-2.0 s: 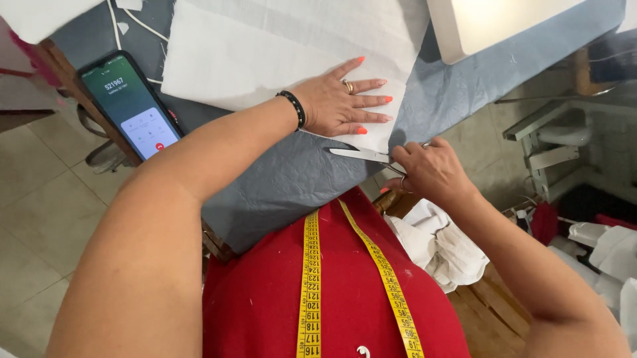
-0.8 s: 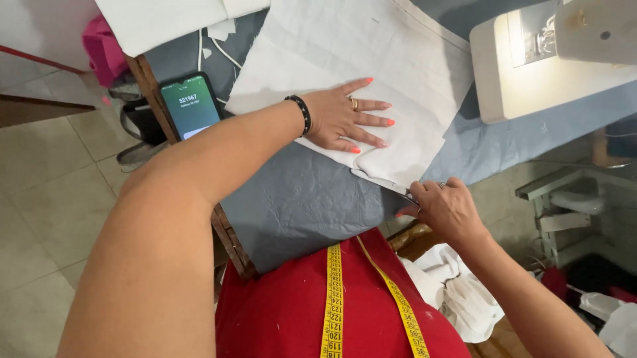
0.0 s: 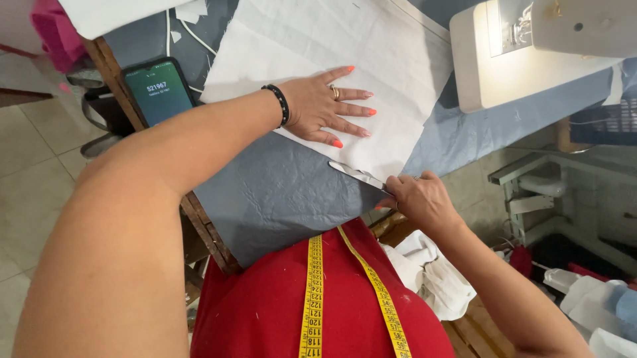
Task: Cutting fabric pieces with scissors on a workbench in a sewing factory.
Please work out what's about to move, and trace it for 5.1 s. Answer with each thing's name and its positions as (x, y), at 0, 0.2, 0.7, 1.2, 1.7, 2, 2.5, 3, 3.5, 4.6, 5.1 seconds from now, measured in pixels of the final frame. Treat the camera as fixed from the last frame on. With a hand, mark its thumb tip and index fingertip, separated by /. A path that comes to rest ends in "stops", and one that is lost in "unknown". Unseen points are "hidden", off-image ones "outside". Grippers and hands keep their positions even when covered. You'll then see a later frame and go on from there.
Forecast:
metal scissors: (370, 180) (361, 176) (360, 184) (362, 181) (359, 179) (375, 182) (426, 144) (452, 138) (438, 131) (416, 203) (396, 197)
plain white hemmed fabric panel: (338, 60) (336, 58) (327, 58) (329, 59) (318, 62) (324, 62) (330, 55) (342, 94) (334, 109) (337, 116) (330, 118)
left hand: (339, 148)/(367, 137) (338, 148)/(366, 136) (338, 144)/(365, 135) (340, 142)/(365, 134) (338, 137)/(365, 132) (340, 139)/(369, 128) (316, 155)/(333, 111) (301, 186)/(313, 175) (368, 179)/(384, 159) (388, 183)/(386, 181) (381, 187)/(383, 186)
right hand: (379, 206)/(397, 191) (366, 212)/(385, 185) (369, 224)/(388, 195) (367, 221)/(391, 194) (365, 216)/(389, 189) (375, 223)/(404, 202) (390, 151)/(414, 149) (437, 146)/(445, 148) (436, 143)/(449, 140) (441, 232)/(450, 207) (415, 224)/(425, 198)

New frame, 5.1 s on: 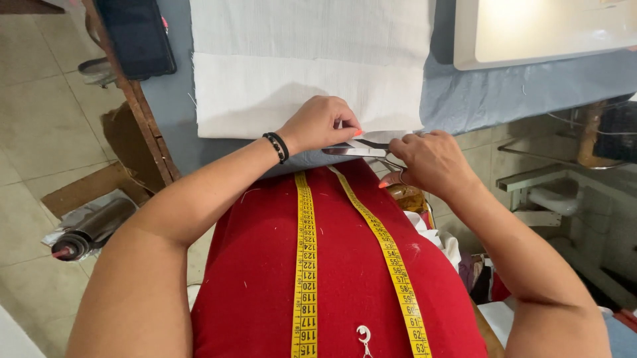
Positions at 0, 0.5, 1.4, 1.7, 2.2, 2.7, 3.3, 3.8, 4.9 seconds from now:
metal scissors: (373, 151) (361, 150) (361, 150) (352, 153) (345, 156) (341, 155) (329, 152) (311, 154) (254, 169)
plain white hemmed fabric panel: (311, 40) (312, 40) (316, 43) (320, 43) (327, 44) (336, 44) (335, 42) (333, 49) (336, 41)
left hand: (356, 132)/(358, 131) (315, 137)/(346, 130) (322, 140)/(350, 132) (327, 141)/(356, 133) (333, 143)/(361, 133) (341, 140)/(369, 130) (284, 132)/(316, 120) stops
right hand: (387, 183)/(404, 157) (370, 176)/(384, 146) (367, 167)/(388, 152) (358, 179)/(374, 150) (351, 183)/(371, 156) (350, 179)/(366, 157) (336, 168)/(360, 157) (316, 172)/(340, 159) (277, 170)/(279, 164)

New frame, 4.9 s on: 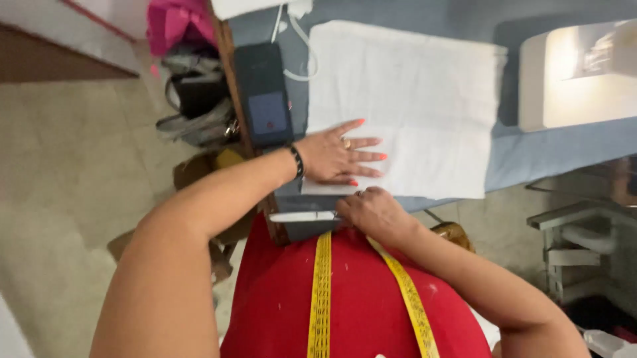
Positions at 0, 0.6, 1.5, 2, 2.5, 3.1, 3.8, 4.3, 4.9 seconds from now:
metal scissors: (320, 216) (467, 49) outside stops
plain white hemmed fabric panel: (400, 111) (393, 98) (446, 111) (404, 117) (405, 131) (389, 117) (423, 107) (420, 100) (420, 100)
white fabric offcut strip: (413, 167) (374, 162) hidden hidden hidden outside stops
left hand: (356, 185)/(383, 177) (349, 154)/(356, 131) (393, 147)/(383, 124) (323, 188)/(332, 180) (318, 55)/(329, 43) (388, 180)/(394, 141) (429, 153)/(422, 119) outside outside
right hand: (344, 217)/(347, 211) (469, 85)/(480, 54) outside (475, 194)/(460, 185) (399, 254)/(386, 226) (470, 136)/(479, 119) (437, 56)/(443, 23) outside outside

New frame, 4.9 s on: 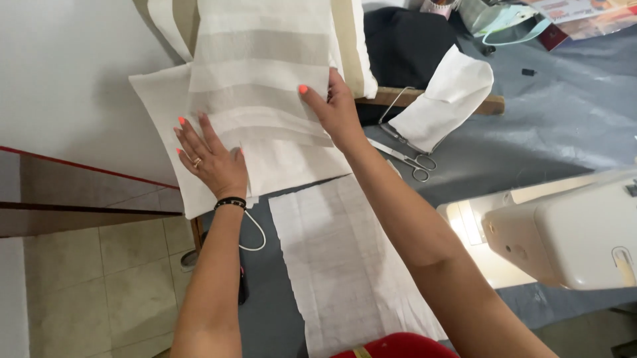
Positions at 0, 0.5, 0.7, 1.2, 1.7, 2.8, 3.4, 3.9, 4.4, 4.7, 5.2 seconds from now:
plain white hemmed fabric panel: (343, 268) (343, 268) (343, 268) (343, 268) (343, 268) outside outside outside (344, 335) (332, 272) (344, 270)
beige and white striped fabric panel: (261, 65) (323, 210) (346, 247) (344, 249) (288, 245) (182, 273) (336, 283) (322, 292) stops
left hand: (235, 155)/(200, 117) (282, 337)/(281, 334) outside (289, 313)/(265, 293) (242, 254)/(256, 228) (67, 228)/(88, 231) (302, 344)/(275, 307) outside outside/(212, 356) (231, 355)/(244, 356) outside/(284, 349)
right hand: (301, 86)/(311, 78) (405, 239)/(413, 251) (417, 285)/(441, 298) (414, 296)/(427, 282) outside/(361, 348) outside outside outside (462, 297)/(444, 298) (487, 328)/(457, 322) (448, 321)/(444, 316)

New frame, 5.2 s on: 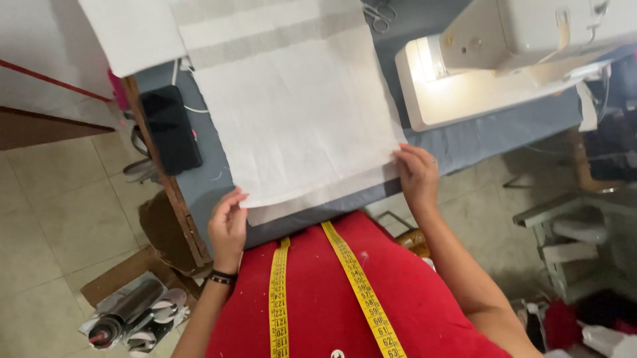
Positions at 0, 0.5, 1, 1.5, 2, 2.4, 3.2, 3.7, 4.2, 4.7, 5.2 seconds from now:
plain white hemmed fabric panel: (302, 119) (300, 122) (299, 117) (303, 120) (311, 129) (309, 131) (308, 132) (308, 137) (307, 139) (311, 137) (307, 130)
left hand: (242, 209)/(246, 196) (250, 195)/(231, 196) (252, 194)/(251, 196) (251, 196)/(253, 198) (256, 211)/(246, 230) (261, 213)/(246, 215) (258, 216)/(253, 202) (258, 221)/(253, 206) (260, 222)/(245, 212) (265, 221)/(261, 215) (263, 223)/(261, 219)
right hand: (399, 157)/(396, 151) (396, 146)/(419, 139) (394, 145)/(408, 143) (408, 142)/(414, 146) (418, 156)/(422, 155) (405, 160)/(416, 158) (404, 163)/(406, 158) (404, 169)/(407, 162) (404, 166)/(414, 158) (409, 160)/(420, 155) (405, 163)/(415, 157)

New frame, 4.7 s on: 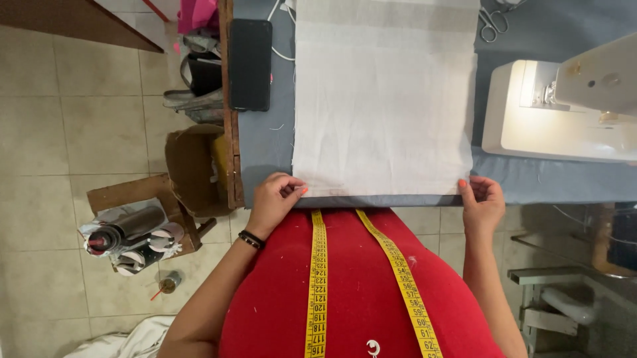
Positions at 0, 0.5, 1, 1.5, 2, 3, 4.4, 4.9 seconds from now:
metal scissors: (490, 23) (490, 23) (490, 23) (490, 23) (490, 23) (490, 23) (481, 6) (447, 165)
plain white hemmed fabric panel: (383, 124) (379, 116) (375, 117) (373, 118) (372, 121) (279, 119) (331, 64) (319, 87)
left hand: (304, 190)/(302, 183) (302, 191)/(300, 187) (296, 197)/(293, 193) (310, 202)/(314, 188) (296, 185)/(306, 175) outside (379, 169)/(383, 167) (378, 171)/(375, 172)
right hand: (462, 180)/(474, 179) (456, 182)/(469, 180) (455, 186)/(468, 183) (453, 189)/(472, 183) (425, 202)/(425, 191) (439, 241)/(420, 230) (500, 31)/(499, 21) (425, 210)/(436, 193)

